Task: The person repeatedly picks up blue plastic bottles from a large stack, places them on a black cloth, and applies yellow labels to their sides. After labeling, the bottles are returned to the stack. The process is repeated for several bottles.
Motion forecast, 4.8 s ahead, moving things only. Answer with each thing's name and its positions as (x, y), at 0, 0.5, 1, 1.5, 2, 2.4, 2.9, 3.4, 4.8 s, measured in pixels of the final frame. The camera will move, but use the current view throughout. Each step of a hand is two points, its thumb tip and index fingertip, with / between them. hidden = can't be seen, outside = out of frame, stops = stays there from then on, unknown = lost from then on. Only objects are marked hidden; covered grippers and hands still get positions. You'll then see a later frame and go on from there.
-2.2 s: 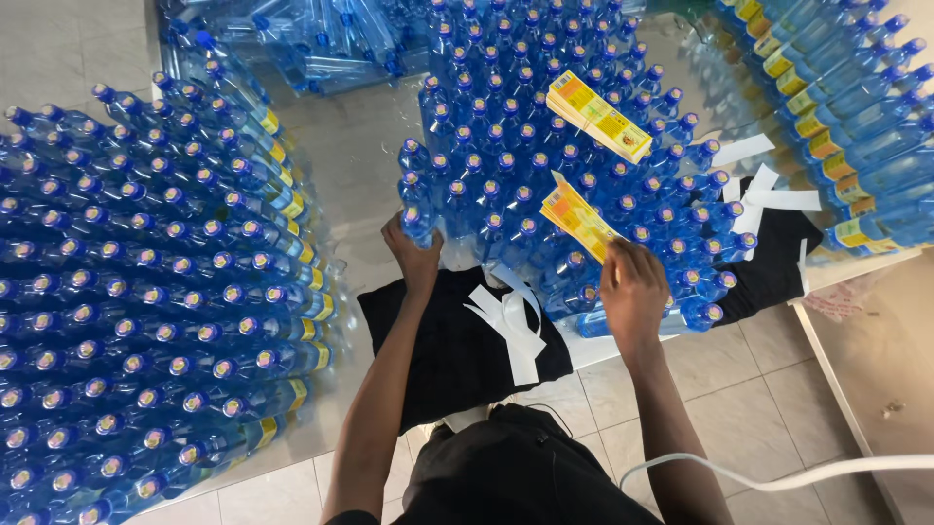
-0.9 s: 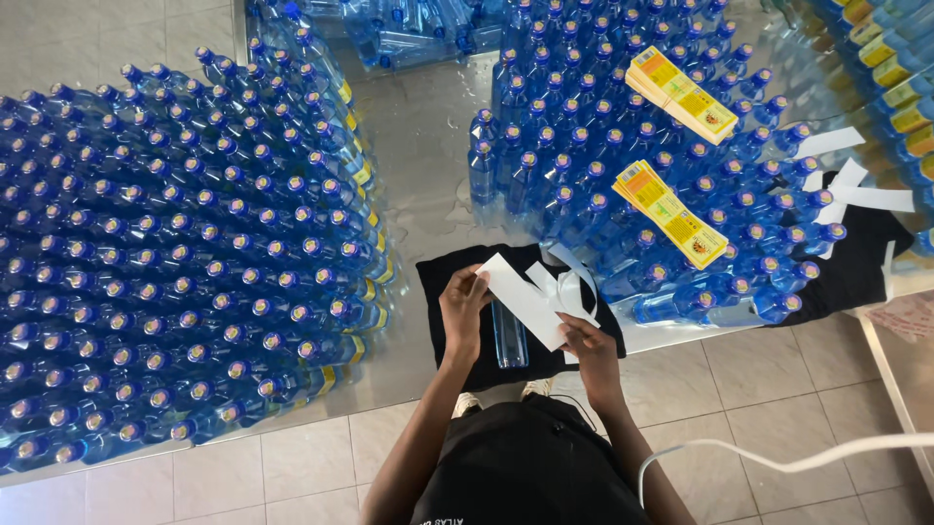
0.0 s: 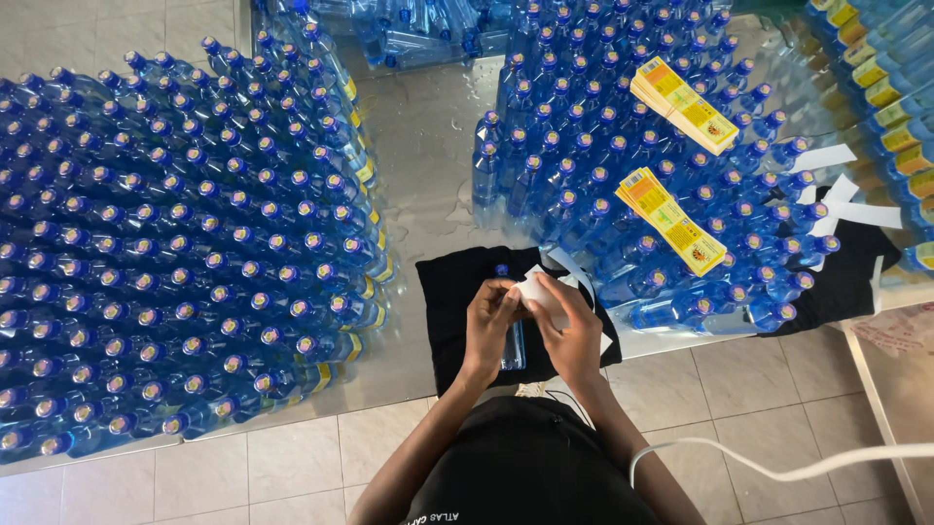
yellow bottle label: (537, 296) (535, 299) (536, 299) (537, 299) (509, 293) (536, 300) (555, 301) (572, 305) (522, 332)
left hand: (517, 289)/(519, 288) (537, 288)/(539, 286) (534, 296)/(538, 289) (540, 296)/(542, 289) (502, 279)/(497, 261) (541, 292)/(519, 259) (561, 319)/(542, 276) (556, 295)/(583, 293) (503, 324)/(501, 311)
right hand: (529, 302)/(540, 274) (537, 304)/(537, 280) (546, 298)/(542, 286) (549, 293)/(549, 290) (576, 305)/(568, 306) (558, 297)/(554, 294) (555, 310)/(554, 303) (571, 312)/(567, 306) (542, 384)/(531, 381)

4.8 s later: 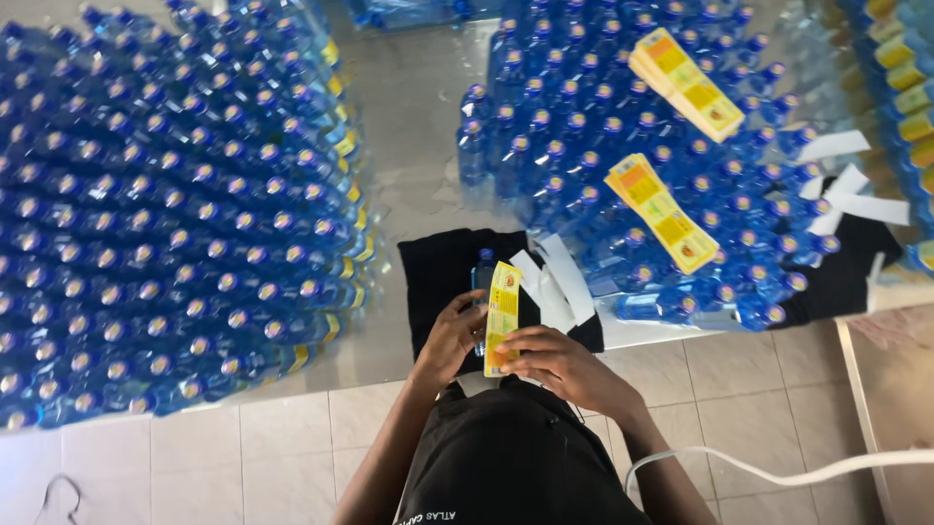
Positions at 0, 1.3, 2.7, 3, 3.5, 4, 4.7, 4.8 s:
blue plastic bottle: (483, 296) (483, 296) (483, 296) (475, 296) (448, 300) (443, 291) (393, 302) (371, 286)
yellow bottle label: (502, 318) (490, 329) (491, 331) (482, 325) (464, 331) (441, 314) (411, 307) hidden
left hand: (484, 308)/(484, 293) (475, 330)/(466, 336) (479, 329)/(470, 333) (474, 325)/(465, 331) (461, 333)/(457, 327) (455, 359)/(451, 334) (434, 330)/(392, 304) (415, 333)/(374, 311)
right hand: (516, 375)/(505, 372) (513, 327)/(516, 338) (503, 337)/(512, 334) (507, 337)/(518, 309) (456, 324)/(457, 318) (445, 326)/(459, 282) (406, 324)/(416, 281) (385, 304)/(392, 263)

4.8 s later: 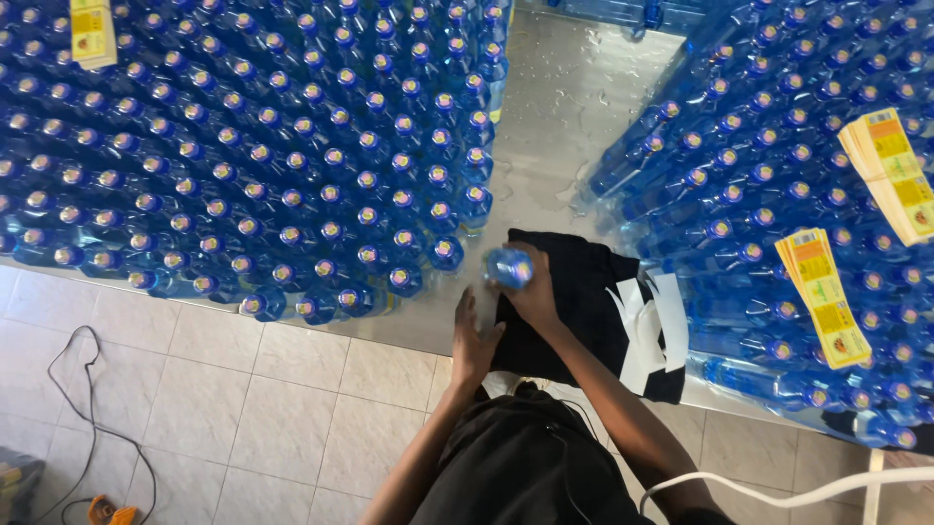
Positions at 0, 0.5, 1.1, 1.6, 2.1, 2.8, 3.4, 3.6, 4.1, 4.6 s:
blue plastic bottle: (620, 168) (620, 168) (620, 168) (622, 158) (581, 287) (608, 329) stops
yellow bottle label: hidden hidden (826, 286) (826, 286) (825, 279) (659, 320) (651, 312) (651, 313) (661, 323) (664, 324)
left hand: (504, 323)/(468, 287) (488, 292)/(516, 278) (636, 203)/(600, 151) (631, 171)/(606, 134) (588, 246)/(556, 239) (613, 270)/(614, 260) (630, 304)/(631, 298) (633, 302)/(632, 296) (639, 309)/(642, 299) (647, 316)/(650, 310)
right hand: (485, 285)/(505, 248) (518, 304)/(526, 265) (749, 327)/(769, 302) (791, 315)/(802, 308) (813, 314)/(811, 311) (668, 333)/(669, 325) (629, 318)/(663, 293) (623, 322)/(652, 297) (649, 324)/(663, 305) (666, 325)/(672, 312)

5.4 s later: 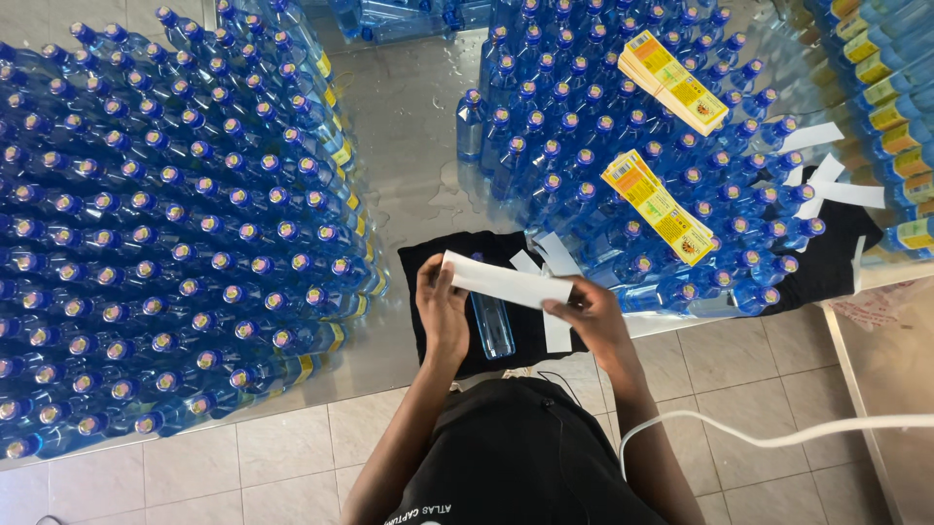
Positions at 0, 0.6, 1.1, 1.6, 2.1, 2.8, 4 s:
yellow bottle label: (506, 281) (539, 294) (534, 307) (529, 288) (496, 287) (521, 290) (521, 274)
left hand: (451, 269)/(447, 261) (522, 285)/(522, 277) (518, 287)/(522, 278) (507, 286)/(509, 273) (470, 268)/(463, 252) (509, 279)/(514, 270) (468, 261)/(468, 254)
right hand: (543, 306)/(547, 282) (543, 287)/(547, 258) (521, 297)/(518, 278) (553, 286)/(549, 279) (570, 297)/(563, 288) (534, 276)/(531, 264) (573, 271)/(566, 269)

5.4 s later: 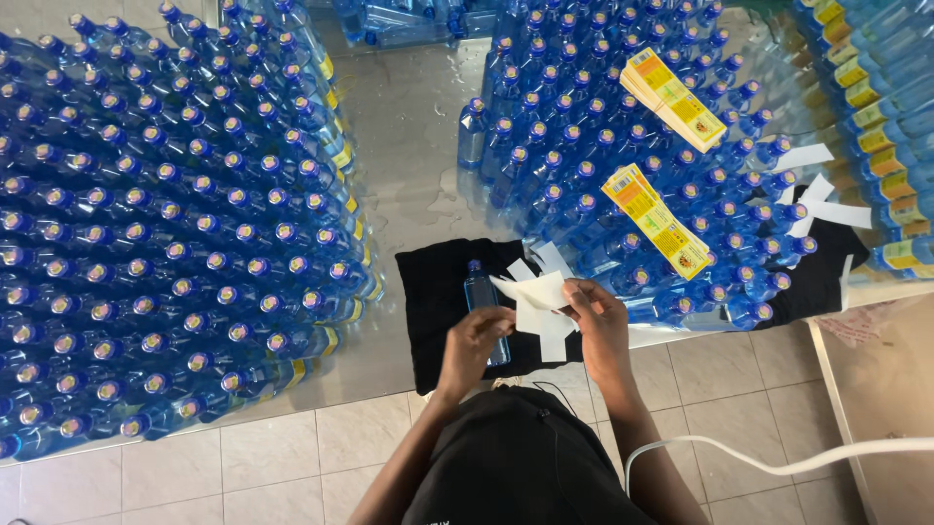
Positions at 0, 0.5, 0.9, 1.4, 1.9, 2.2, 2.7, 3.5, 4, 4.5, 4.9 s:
yellow bottle label: (534, 293) (549, 304) (545, 311) (617, 326) (631, 355) (520, 334) (476, 328) (502, 320) (493, 341) stops
white label backing strip: hidden hidden hidden (527, 295) (559, 291) stops
left hand: (508, 328)/(508, 310) (566, 326)/(556, 280) (545, 290)/(561, 291) (486, 261)/(496, 260) (535, 252)/(510, 239) (502, 315)/(517, 317) (463, 327)/(462, 319) (489, 380)/(506, 388) (476, 351)/(474, 357) (475, 357)/(470, 355) (474, 359)/(468, 356)
right hand: (567, 289)/(562, 286) (560, 302)/(550, 296) (562, 308)/(551, 303) (665, 341)/(658, 334) (649, 360)/(642, 352) (531, 380)/(525, 376) (545, 350)/(534, 344) (520, 327)/(521, 318) (511, 340)/(517, 337) stops

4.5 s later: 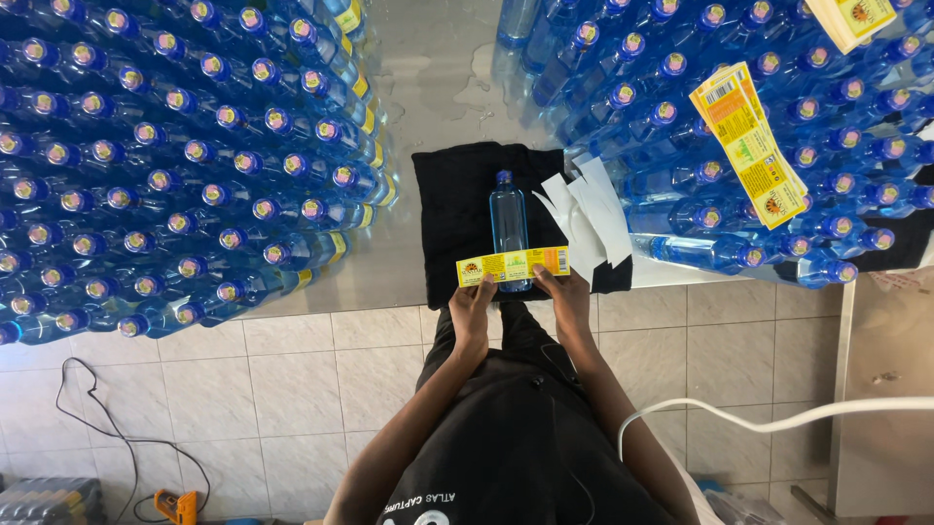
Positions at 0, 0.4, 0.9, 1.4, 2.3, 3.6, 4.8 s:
blue plastic bottle: (509, 230) (509, 230) (509, 230) (509, 230) (502, 222) (364, 295) hidden
yellow bottle label: (512, 265) (513, 268) (514, 267) (510, 264) (478, 256) hidden hidden
left hand: (493, 278)/(487, 274) (492, 280)/(485, 274) (492, 279)/(484, 274) (495, 270)/(486, 265) (475, 266)/(457, 256) (394, 295)/(339, 282) (553, 174)/(537, 135)
right hand: (532, 265)/(541, 262) (531, 267)/(539, 265) (531, 267)/(540, 264) (532, 270)/(559, 254) (479, 260)/(487, 240) (360, 309)/(358, 280) (742, 179)/(746, 170)

